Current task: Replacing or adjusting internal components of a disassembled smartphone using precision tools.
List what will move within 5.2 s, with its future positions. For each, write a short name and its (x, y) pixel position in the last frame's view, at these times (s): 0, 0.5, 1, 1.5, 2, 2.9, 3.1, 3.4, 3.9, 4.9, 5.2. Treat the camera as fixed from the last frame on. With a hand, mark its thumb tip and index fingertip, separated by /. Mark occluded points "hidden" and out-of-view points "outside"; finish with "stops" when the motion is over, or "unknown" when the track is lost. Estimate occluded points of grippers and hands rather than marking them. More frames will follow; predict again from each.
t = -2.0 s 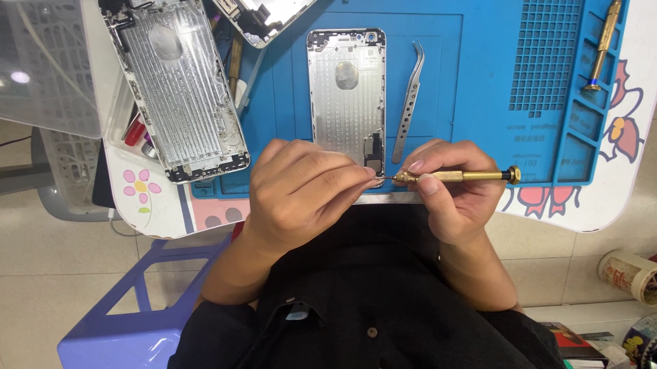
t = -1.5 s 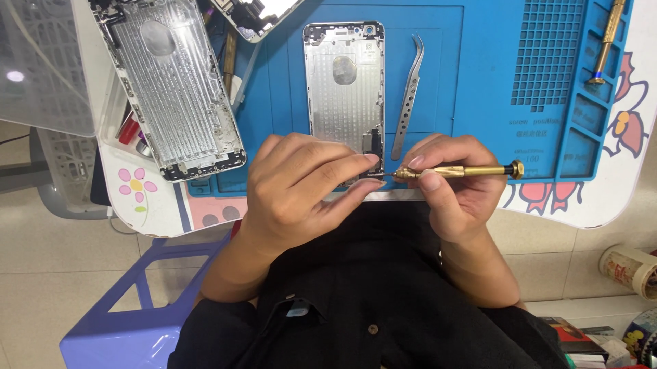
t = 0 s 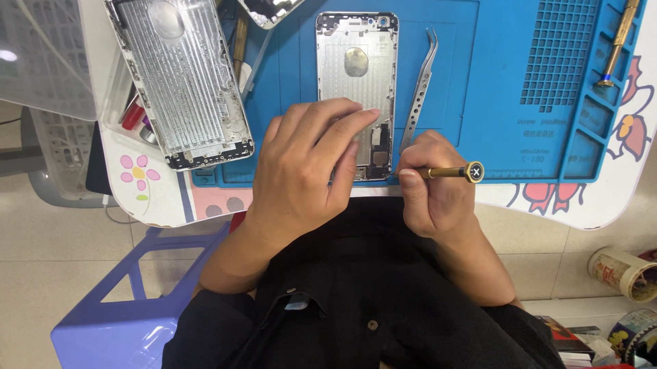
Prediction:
gold precision screwdriver with black band: (441, 172) (435, 171) (437, 171) hidden hidden hidden hidden (428, 182) (547, 139) (537, 138) (536, 140)
right hand: (399, 165)/(404, 170) (393, 164)/(401, 165) (387, 180)/(418, 130) (400, 197)/(438, 191) (391, 199)/(393, 179) (401, 191)/(407, 173) (406, 191)/(417, 168) (433, 195)/(442, 180) (533, 131)/(542, 127) (534, 132)/(524, 122) (536, 134)/(524, 125)

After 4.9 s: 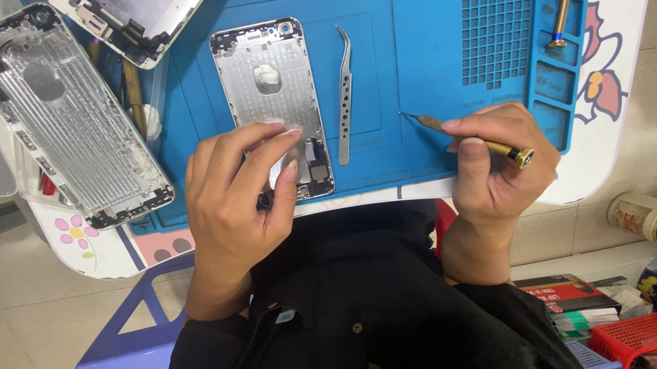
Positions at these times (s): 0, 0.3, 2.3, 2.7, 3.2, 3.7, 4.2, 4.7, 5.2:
gold precision screwdriver with black band: (472, 137) (473, 139) (399, 183) (397, 195) (400, 201) (394, 208) (395, 212) stops
left hand: (294, 166)/(294, 135) (294, 167)/(294, 136) outside (315, 199)/(283, 173) (319, 198)/(303, 186) (321, 201)/(308, 198) (315, 203)/(298, 205) (317, 205)/(297, 212) (319, 206)/(300, 209)
right hand: (465, 133)/(460, 119) (468, 135)/(461, 121) (402, 197)/(396, 169) (405, 207)/(391, 177) (410, 211)/(398, 188) (401, 216)/(387, 192) (400, 221)/(389, 196) (399, 223)/(389, 201) (397, 225)/(385, 205)

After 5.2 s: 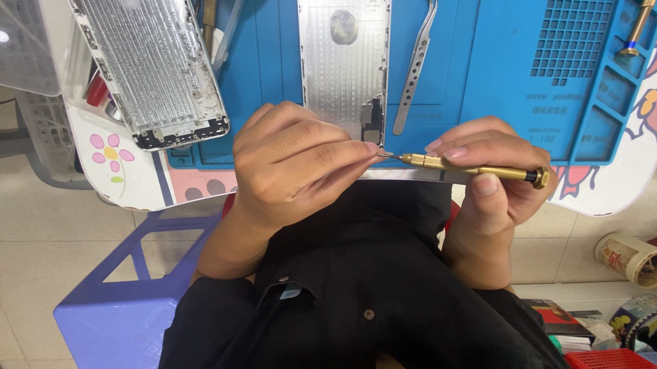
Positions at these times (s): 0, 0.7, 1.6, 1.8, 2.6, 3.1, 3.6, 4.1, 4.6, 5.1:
gold precision screwdriver with black band: (469, 167) (468, 164) (469, 163) (469, 161) (469, 149) (461, 123) (436, 163) (431, 162) (431, 159) (413, 152)
left hand: (382, 154)/(367, 151) (382, 154)/(370, 148) (383, 153)/(373, 142) (383, 156)/(374, 142) (338, 147)/(364, 111) (326, 126)/(366, 90) (328, 123)/(363, 88) (327, 123)/(367, 81) (333, 123)/(375, 80) (335, 119)/(375, 72)
right hand: (479, 176)/(455, 162) (478, 170)/(454, 155) (480, 168)/(458, 149) (482, 168)/(457, 149) (483, 155)/(465, 139) (442, 121)/(447, 104) (402, 155)/(411, 151) (395, 155)/(406, 151) (389, 152)/(401, 146) (381, 163)/(380, 113)

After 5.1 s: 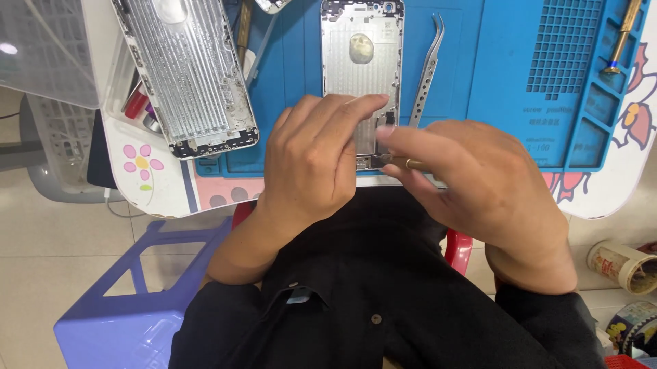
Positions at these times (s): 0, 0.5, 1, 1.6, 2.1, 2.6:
right hand: (385, 173)/(385, 132) (404, 182)/(385, 165) (392, 180)/(387, 162) (392, 184)/(388, 157) (388, 173)/(398, 150) (406, 180)/(416, 170)

